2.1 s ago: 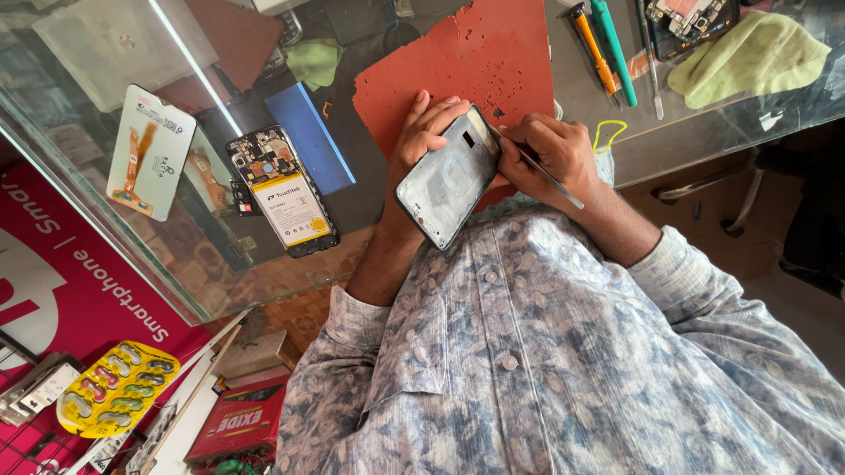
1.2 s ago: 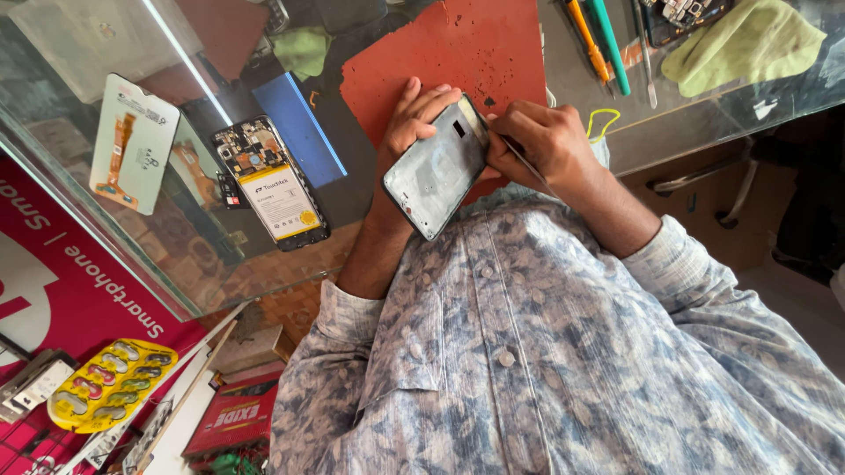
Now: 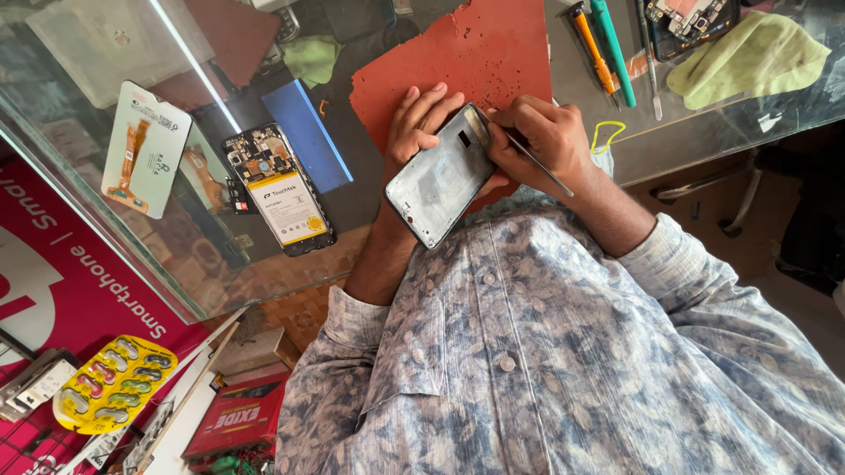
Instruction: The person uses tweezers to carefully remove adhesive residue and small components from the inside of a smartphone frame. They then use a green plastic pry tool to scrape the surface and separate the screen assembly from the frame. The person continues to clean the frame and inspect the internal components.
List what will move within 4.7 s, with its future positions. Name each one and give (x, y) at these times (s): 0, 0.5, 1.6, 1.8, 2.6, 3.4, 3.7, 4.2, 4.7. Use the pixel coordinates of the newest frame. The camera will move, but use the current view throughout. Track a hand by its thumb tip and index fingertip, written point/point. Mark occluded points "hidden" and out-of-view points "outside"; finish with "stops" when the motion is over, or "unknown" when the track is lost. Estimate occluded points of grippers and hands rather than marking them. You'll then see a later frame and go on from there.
left hand: (506, 183)/(440, 140) (505, 178)/(441, 139) (509, 180)/(443, 142) (509, 182)/(444, 143) (510, 182)/(443, 142) (509, 177)/(442, 141) (511, 177)/(444, 140) (513, 167)/(456, 128) (508, 157)/(462, 123)
right hand: (491, 127)/(500, 125) (481, 130)/(482, 117) (480, 130)/(486, 119) (480, 131)/(489, 124) (483, 132)/(489, 124) (489, 130)/(492, 122) (495, 130)/(503, 127) (500, 130)/(504, 127) (496, 138)/(500, 134)

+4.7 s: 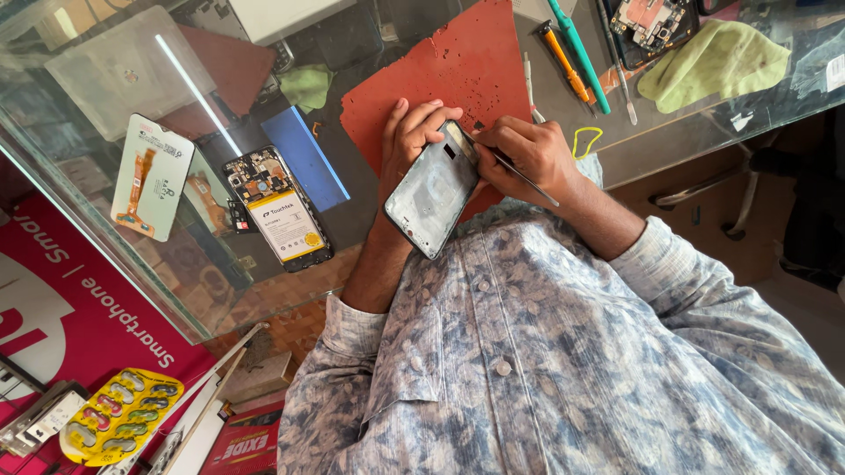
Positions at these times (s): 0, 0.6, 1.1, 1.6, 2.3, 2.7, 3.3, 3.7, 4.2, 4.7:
metal tweezers: (512, 169) (509, 170) (507, 168) (506, 165) (520, 176) (532, 191) (527, 189) (527, 183) (526, 185) (518, 179)
left hand: (492, 166)/(445, 137) (487, 165)/(443, 134) (481, 166)/(444, 132) (485, 164)/(446, 136) (466, 152)/(443, 136) (493, 168)/(441, 142) (469, 153)/(442, 142) stops
right hand: (480, 150)/(483, 146) (475, 147)/(480, 142) (473, 148)/(478, 142) (472, 148)/(476, 140) (489, 156)/(492, 152) (503, 171)/(502, 165) (493, 170)/(497, 160) (491, 163)/(499, 159) (491, 163)/(493, 158) (483, 159)/(487, 152)

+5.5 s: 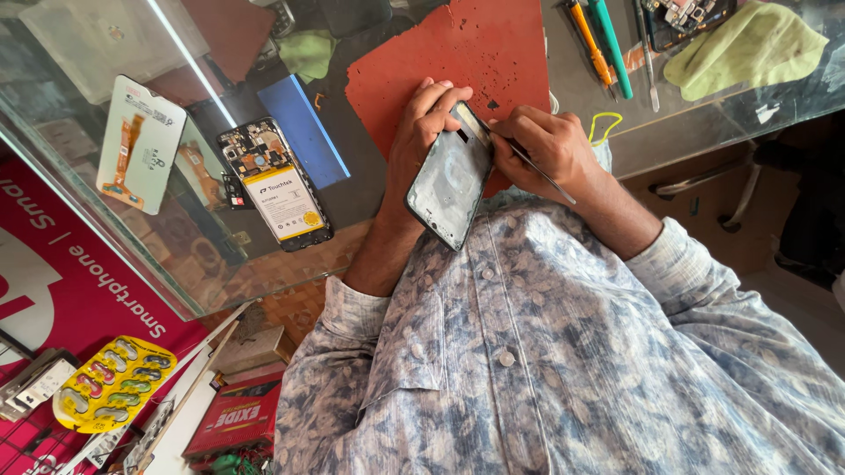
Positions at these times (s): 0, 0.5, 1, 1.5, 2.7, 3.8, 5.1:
gray smartphone frame: (450, 175) (451, 174) (449, 174) (449, 176) (455, 181) (450, 177) (455, 150)
metal tweezers: (531, 164) (527, 164) (519, 159) (524, 160) (545, 184) (548, 119) (515, 107)
left hand: (473, 132)/(451, 120) (474, 133)/(453, 119) (474, 133)/(453, 122) (476, 134)/(454, 111) (478, 137)/(457, 127) (443, 110)/(438, 83) (441, 125)/(452, 62)
right hand: (499, 138)/(499, 131) (494, 138)/(498, 130) (485, 141)/(488, 130) (490, 134)/(492, 124) (514, 157)/(512, 153) (488, 113)/(483, 96) (475, 98)/(483, 68)

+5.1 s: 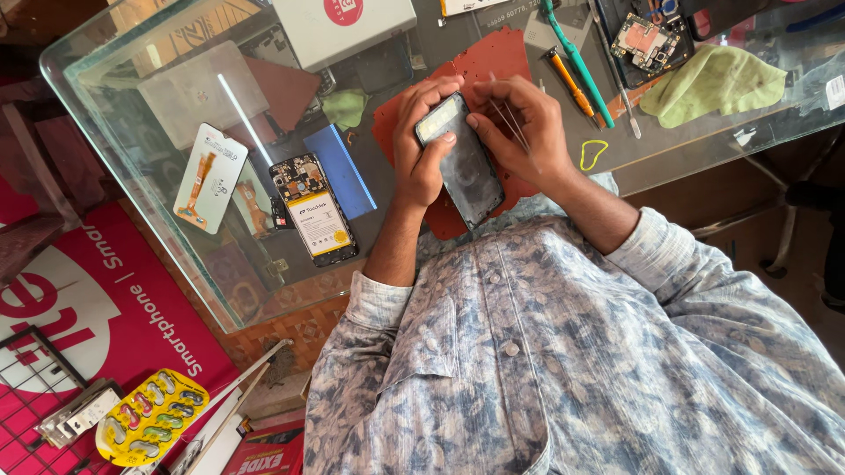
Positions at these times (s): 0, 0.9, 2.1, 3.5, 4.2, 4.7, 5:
gray smartphone frame: (461, 161) (468, 152) (465, 147) (464, 146) (464, 140) stops
metal tweezers: (510, 123) (521, 144) (532, 169) (507, 132) (522, 158) stops
left hand: (448, 140)/(456, 90) (458, 114)/(467, 87) (444, 107)/(448, 79) (450, 109)/(456, 74) (452, 106)/(451, 71) (448, 98)/(456, 77) (447, 98)/(457, 76)
right hand: (475, 116)/(480, 93) (504, 137)/(507, 116) (510, 154)/(513, 148) (484, 112)/(492, 108) (503, 141)/(511, 137) (495, 141)/(500, 136) (492, 140)/(502, 137)

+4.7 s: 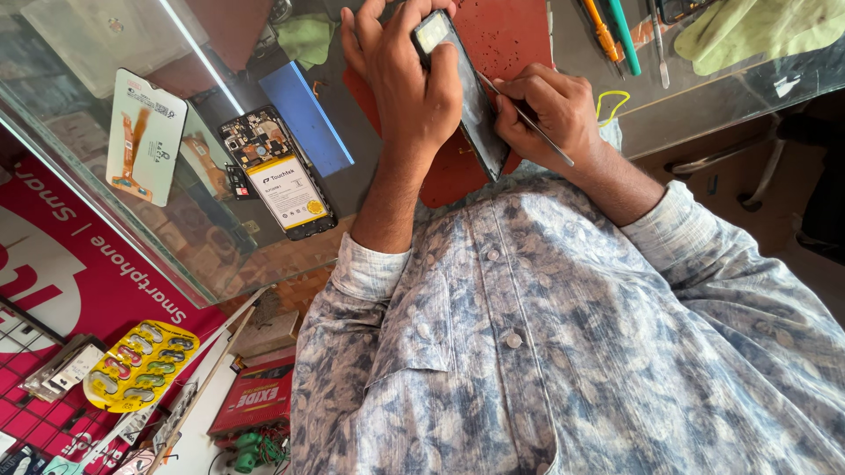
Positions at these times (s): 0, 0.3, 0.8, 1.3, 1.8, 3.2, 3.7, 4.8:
gray smartphone frame: (465, 96) (466, 97) (466, 97) (453, 97) (448, 100) (443, 136) stops
metal tweezers: (527, 120) (528, 122) (535, 125) (567, 166) (563, 158) (539, 128) (535, 125) (533, 131)
left hand: (443, 44)/(453, 14) (441, 45)/(454, 13) (442, 46)/(455, 15) (446, 77)/(424, 13) (438, 74)/(416, 18) (499, 181)/(411, 101) (504, 159)/(433, 109) (500, 151)/(425, 110)
right hand: (501, 99)/(507, 93) (497, 99)/(510, 96) (506, 104)/(519, 101) (542, 148)/(546, 139) (538, 135)/(539, 127) (513, 108)/(518, 97) (511, 105)/(517, 96) (508, 104)/(521, 106)

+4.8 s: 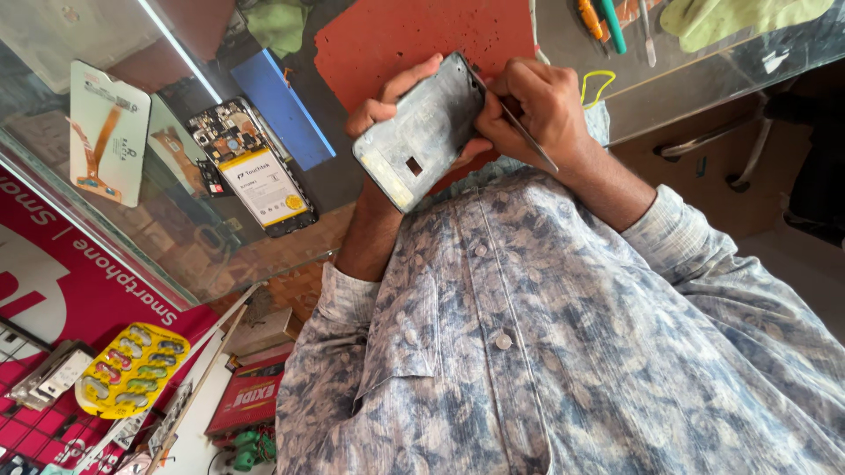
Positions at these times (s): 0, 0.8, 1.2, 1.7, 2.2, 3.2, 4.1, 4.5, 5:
gray smartphone frame: (419, 132) (418, 134) (420, 136) (409, 134) (372, 61) (392, 76) (386, 78) (372, 68) (373, 78)
metal tweezers: (516, 124) (507, 112) (503, 112) (513, 117) (513, 123) (509, 147) (517, 125) (507, 96) (491, 90)
left hand: (484, 146)/(404, 108) (488, 159)/(449, 78) (491, 140)/(432, 85) (485, 157)/(397, 97) (423, 89)/outside (392, 81)/(310, 5) (395, 87)/(316, 5) (359, 55)/outside (314, 63)/outside
right hand: (489, 97)/(503, 99) (472, 95)/(475, 83) (469, 97)/(471, 82) (472, 95)/(477, 84) (485, 104)/(492, 99) (480, 129)/(480, 122) (488, 104)/(491, 102) (479, 86)/(477, 76) (482, 87)/(480, 61)

